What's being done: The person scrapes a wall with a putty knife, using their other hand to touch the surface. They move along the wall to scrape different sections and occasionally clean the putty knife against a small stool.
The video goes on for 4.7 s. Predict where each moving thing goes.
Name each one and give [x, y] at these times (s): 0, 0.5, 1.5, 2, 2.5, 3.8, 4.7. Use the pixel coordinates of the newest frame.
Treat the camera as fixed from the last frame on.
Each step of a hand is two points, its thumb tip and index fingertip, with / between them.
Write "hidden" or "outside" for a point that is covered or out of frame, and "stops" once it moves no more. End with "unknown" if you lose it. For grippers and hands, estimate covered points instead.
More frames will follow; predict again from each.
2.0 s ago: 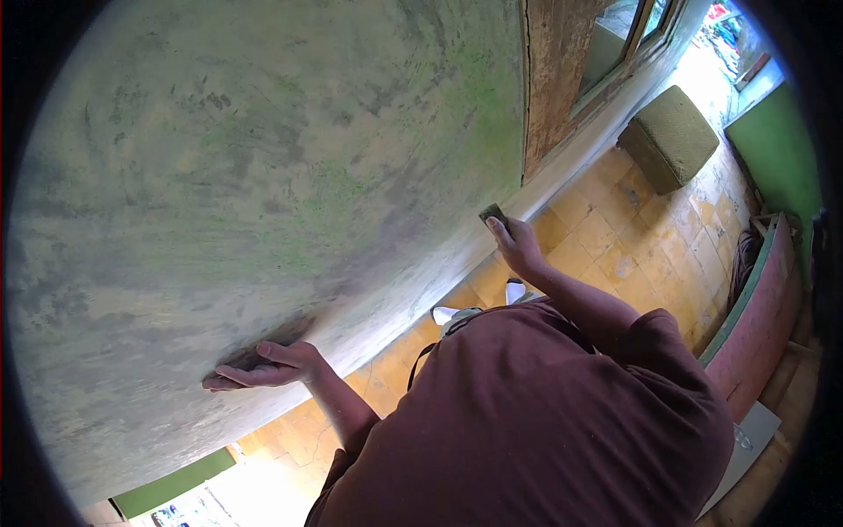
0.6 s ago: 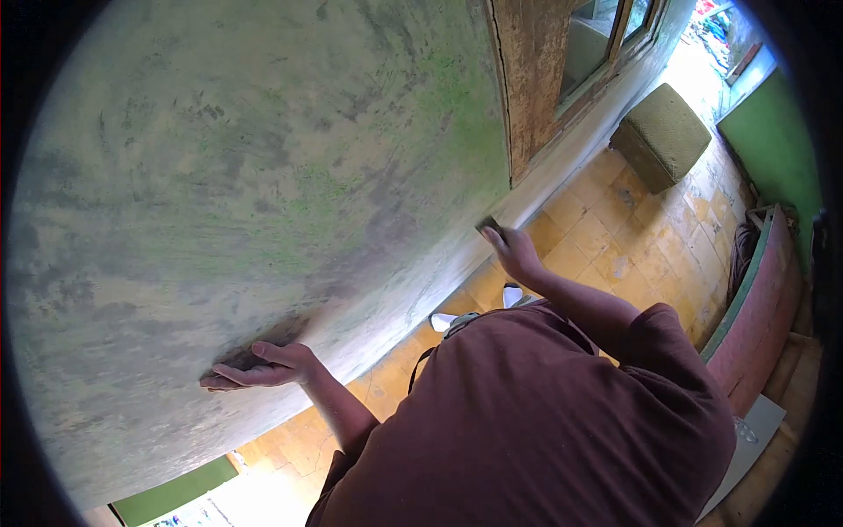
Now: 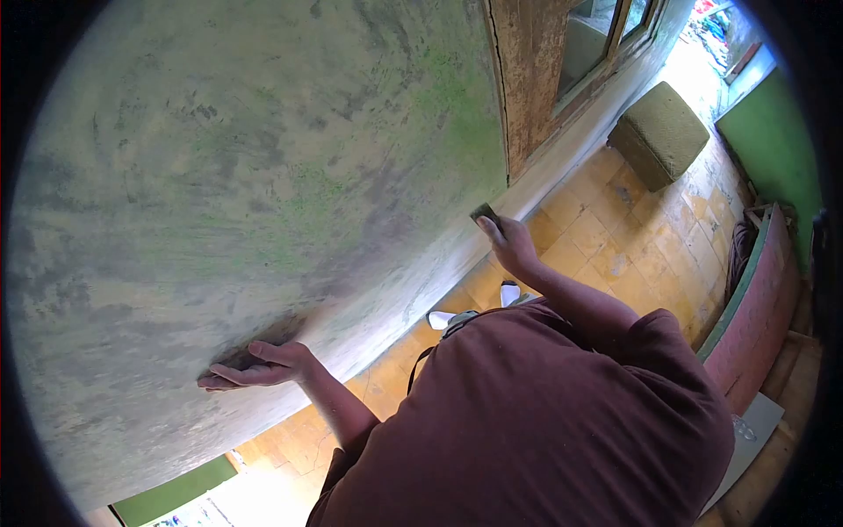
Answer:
paint-stained putty knife: [498, 228] [506, 243] [500, 281] [469, 338] [471, 383] hidden [250, 101]
left hand: [248, 345]/[209, 362] [248, 346]/[210, 363] [250, 348]/[209, 368] [403, 359]/[368, 336] [438, 366]/[440, 364] [314, 397]/[313, 393] [254, 355]/[224, 364]
right hand: [482, 220]/[493, 234] [485, 229]/[499, 243] [483, 270]/[490, 283] [463, 346]/[466, 345] [487, 404]/[473, 367] unknown

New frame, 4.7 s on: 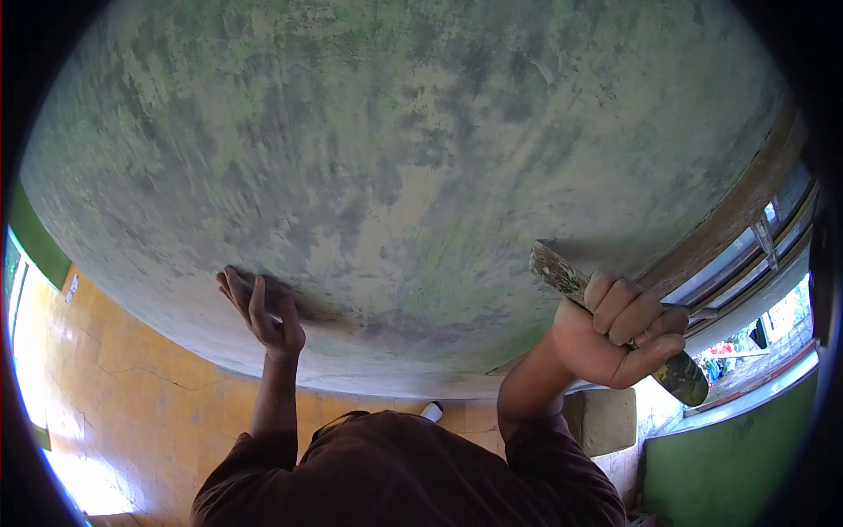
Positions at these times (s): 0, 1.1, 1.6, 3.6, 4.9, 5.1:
paint-stained putty knife: [606, 311] [611, 348] [599, 331] [594, 309] [598, 329] [589, 307]
right hand: [677, 360]/[646, 345] [684, 425]/[657, 399] [674, 386]/[639, 365] [660, 355]/[637, 346] [677, 382]/[639, 370] [679, 367]/[632, 362]

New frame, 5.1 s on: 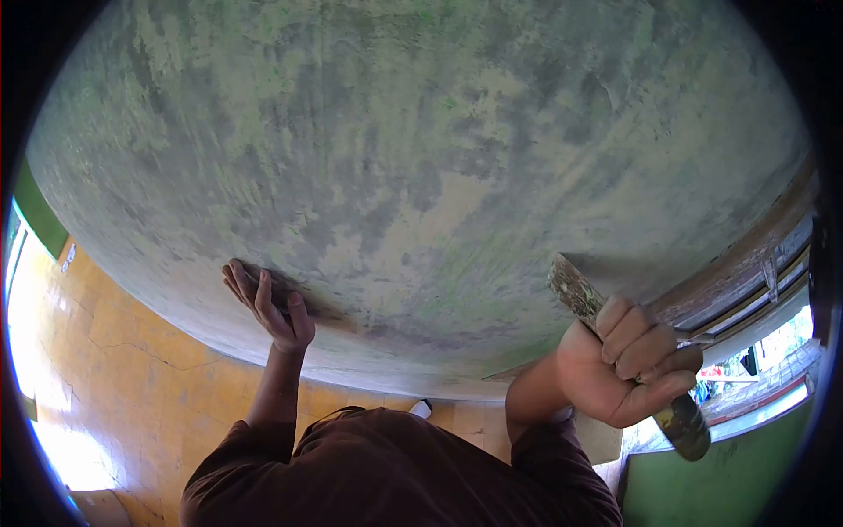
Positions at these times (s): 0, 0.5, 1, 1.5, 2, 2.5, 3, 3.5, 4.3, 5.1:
paint-stained putty knife: [614, 336] [633, 380] [627, 358] [632, 344] [638, 374] [640, 367] [650, 345] [660, 370] [655, 359] [662, 343]
right hand: [691, 401]/[648, 393] [688, 430]/[653, 415] [689, 419]/[649, 408] [682, 406]/[659, 394] [689, 433]/[662, 409] [690, 406]/[657, 394] [703, 398]/[672, 393] [703, 409]/[677, 392] [703, 406]/[679, 395] [713, 388]/[681, 386]

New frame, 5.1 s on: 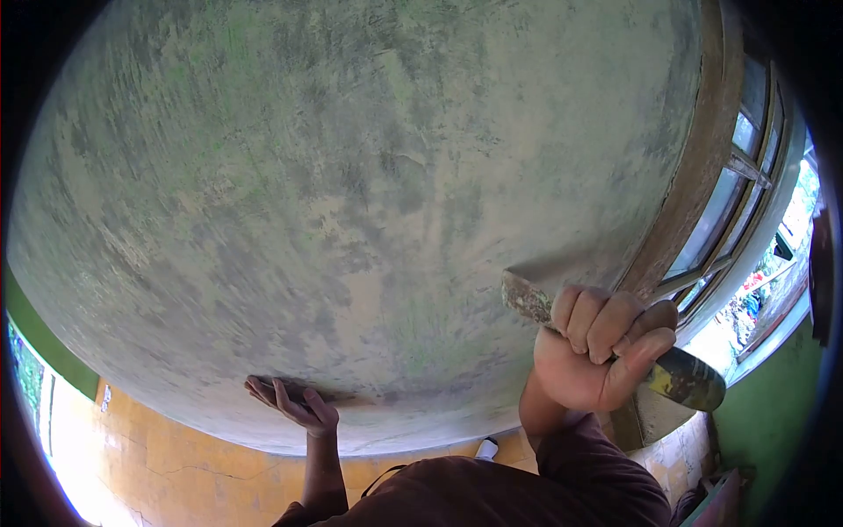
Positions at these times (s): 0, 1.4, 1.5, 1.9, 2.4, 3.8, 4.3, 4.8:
paint-stained putty knife: [595, 333] [481, 448] [498, 454] [571, 488] outside [507, 484] [521, 420] [522, 410]
left hand: [303, 390]/[272, 376] [455, 459]/[449, 445] [468, 464]/[464, 460] [548, 469]/[541, 468] [559, 520]/[561, 507] [290, 424]/[273, 401] [316, 366]/[285, 345] [311, 364]/[281, 342]
right hand: [678, 353]/[637, 366] [490, 451]/[483, 459] [510, 453]/[496, 458] [603, 498]/[585, 487] outside [507, 467]/[500, 480] [519, 408]/[513, 424] [520, 399]/[514, 414]

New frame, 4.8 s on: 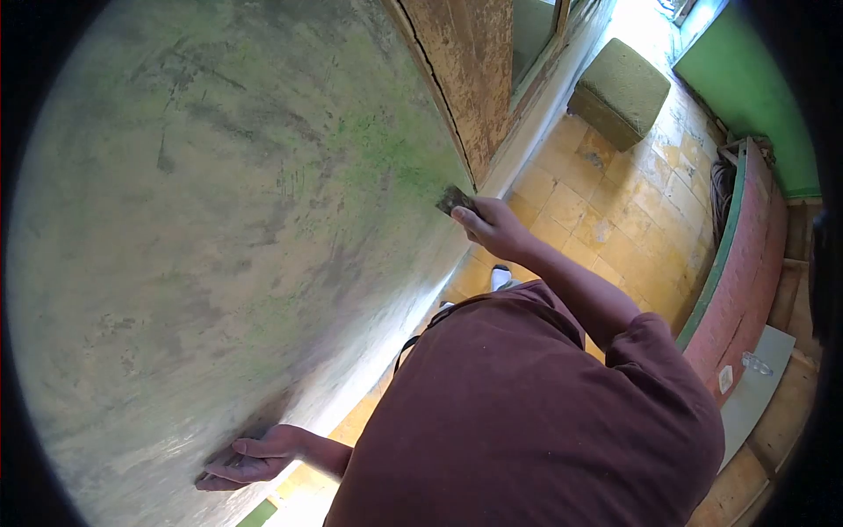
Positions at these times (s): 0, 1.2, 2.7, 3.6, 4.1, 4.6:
paint-stained putty knife: [476, 221] [478, 228] [479, 253] [484, 244] [466, 220] [466, 224]
right hand: [461, 214]/[472, 230] [464, 219]/[479, 243] [450, 238]/[471, 264] [450, 219]/[472, 242] [443, 214]/[463, 240] [442, 208]/[460, 235]

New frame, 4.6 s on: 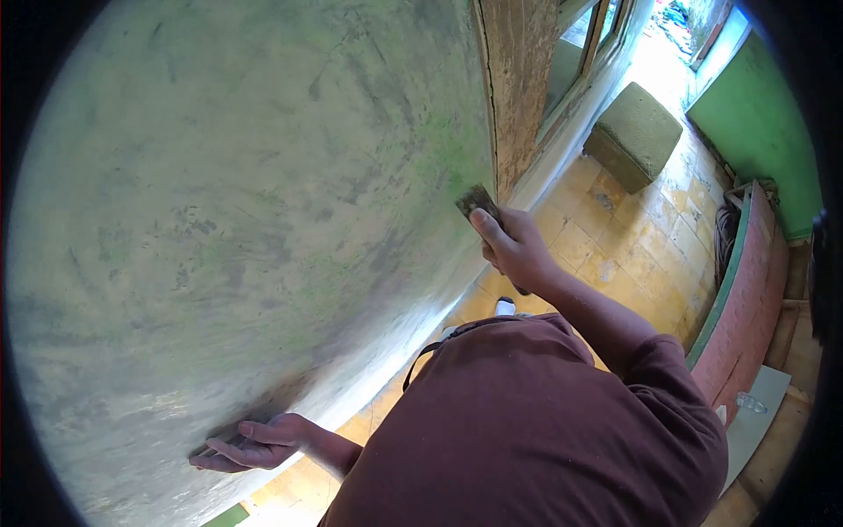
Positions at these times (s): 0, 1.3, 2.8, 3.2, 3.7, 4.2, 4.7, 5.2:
paint-stained putty knife: [495, 235] [479, 313] [475, 433] [437, 383] [428, 395] [422, 390] [447, 380] [471, 399]
left hand: [236, 430]/[203, 438] [276, 471]/[242, 486] [341, 422]/[314, 420] [346, 410]/[298, 414] unknown
right hand: [477, 217]/[487, 245] [468, 284]/[472, 301] [507, 479]/[513, 411] [454, 423]/[455, 366] [458, 453]/[454, 374] [472, 451]/[458, 383] [465, 433]/[465, 368] [455, 438]/[456, 386]

